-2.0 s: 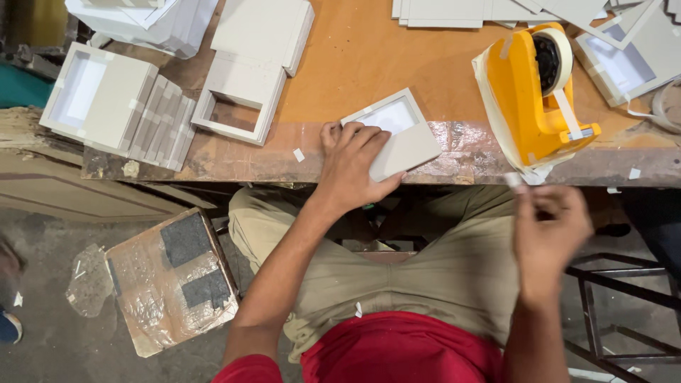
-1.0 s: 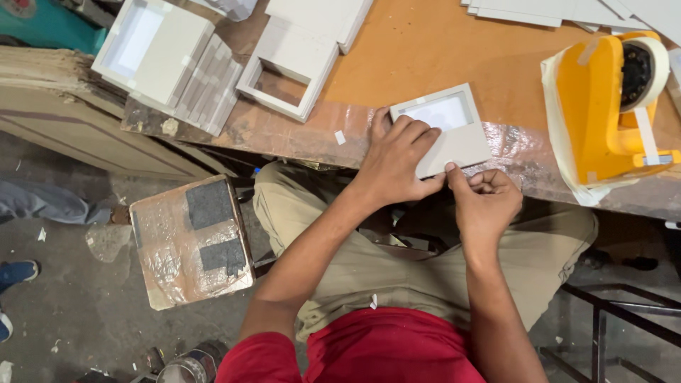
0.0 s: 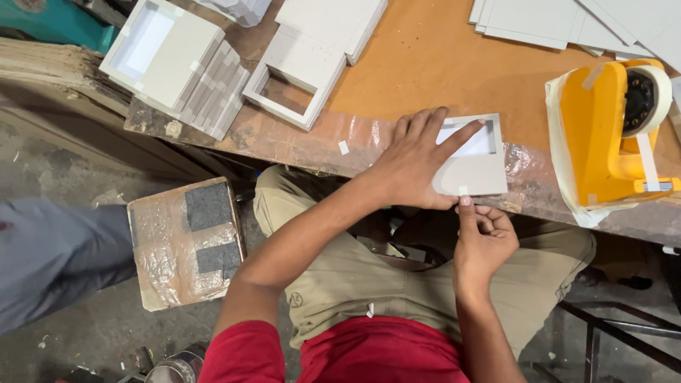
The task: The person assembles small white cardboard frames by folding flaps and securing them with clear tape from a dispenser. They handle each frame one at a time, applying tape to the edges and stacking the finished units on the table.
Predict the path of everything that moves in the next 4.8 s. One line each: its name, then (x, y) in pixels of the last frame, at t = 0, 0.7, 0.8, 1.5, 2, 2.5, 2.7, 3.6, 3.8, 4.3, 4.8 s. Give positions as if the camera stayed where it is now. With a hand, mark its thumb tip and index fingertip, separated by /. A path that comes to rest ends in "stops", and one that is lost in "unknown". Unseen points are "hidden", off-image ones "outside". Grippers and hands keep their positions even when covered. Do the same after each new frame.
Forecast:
folded white cardboard frame: (464, 155) (480, 217) (486, 223) (433, 100) (435, 98) (436, 97) (437, 98) (444, 109) stops
small piece of tape: (464, 191) (470, 249) (473, 256) hidden hidden hidden hidden hidden hidden hidden hidden
small piece of tape: hidden hidden hidden hidden (646, 141) (656, 163) (652, 179) (458, 154) (456, 142) (444, 140) (444, 144)
left hand: (455, 202)/(477, 119) (460, 265)/(467, 168) (460, 276)/(476, 177) (435, 145)/(426, 59) (433, 149)/(427, 66) (434, 148)/(429, 75) (434, 148)/(429, 79) (433, 158)/(436, 88) stops
right hand: (466, 198)/(473, 208) (479, 228)/(483, 225) (490, 216)/(495, 215) (626, 188)/(636, 183) (652, 152)/(653, 152) (664, 171)/outside (660, 188)/outside (469, 159)/(526, 114) (462, 151)/(522, 98) (451, 144)/(511, 93) (447, 147)/(505, 95)

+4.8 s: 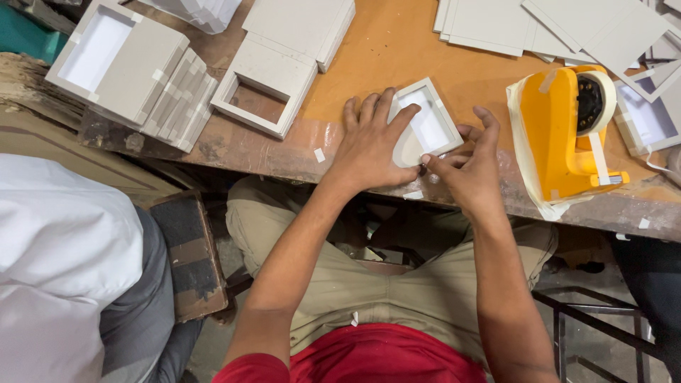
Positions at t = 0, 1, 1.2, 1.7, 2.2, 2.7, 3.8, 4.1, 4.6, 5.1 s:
folded white cardboard frame: (420, 123) (421, 121) (419, 121) (427, 134) (460, 181) (411, 136) (112, 28) (103, 43) stops
small piece of tape: (422, 157) (427, 155) (426, 157) (433, 166) (455, 222) hidden hidden hidden hidden hidden
left hand: (414, 174)/(414, 107) (413, 174)/(413, 103) (413, 173)/(411, 102) (425, 180)/(415, 104) (437, 235)/(458, 150) (361, 126)/(369, 97) (102, 50)/outside (89, 61)/outside (188, 79)/(179, 70) (289, 118)/(281, 114)
right hand: (425, 161)/(477, 110) (431, 158)/(472, 117) (435, 168)/(478, 126) (438, 176)/(477, 131) (471, 169)/(501, 151) (460, 165)/(465, 155) (459, 168)/(464, 161) stops

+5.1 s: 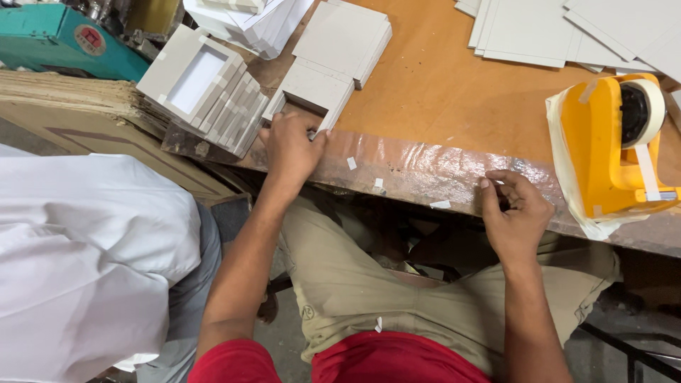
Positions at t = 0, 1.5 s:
flat cardboard blank with window: (326, 68) (453, 140)
left hand: (326, 133)/(320, 129) (375, 129)/(392, 109)
right hand: (487, 181)/(492, 173) (511, 183)/(515, 179)

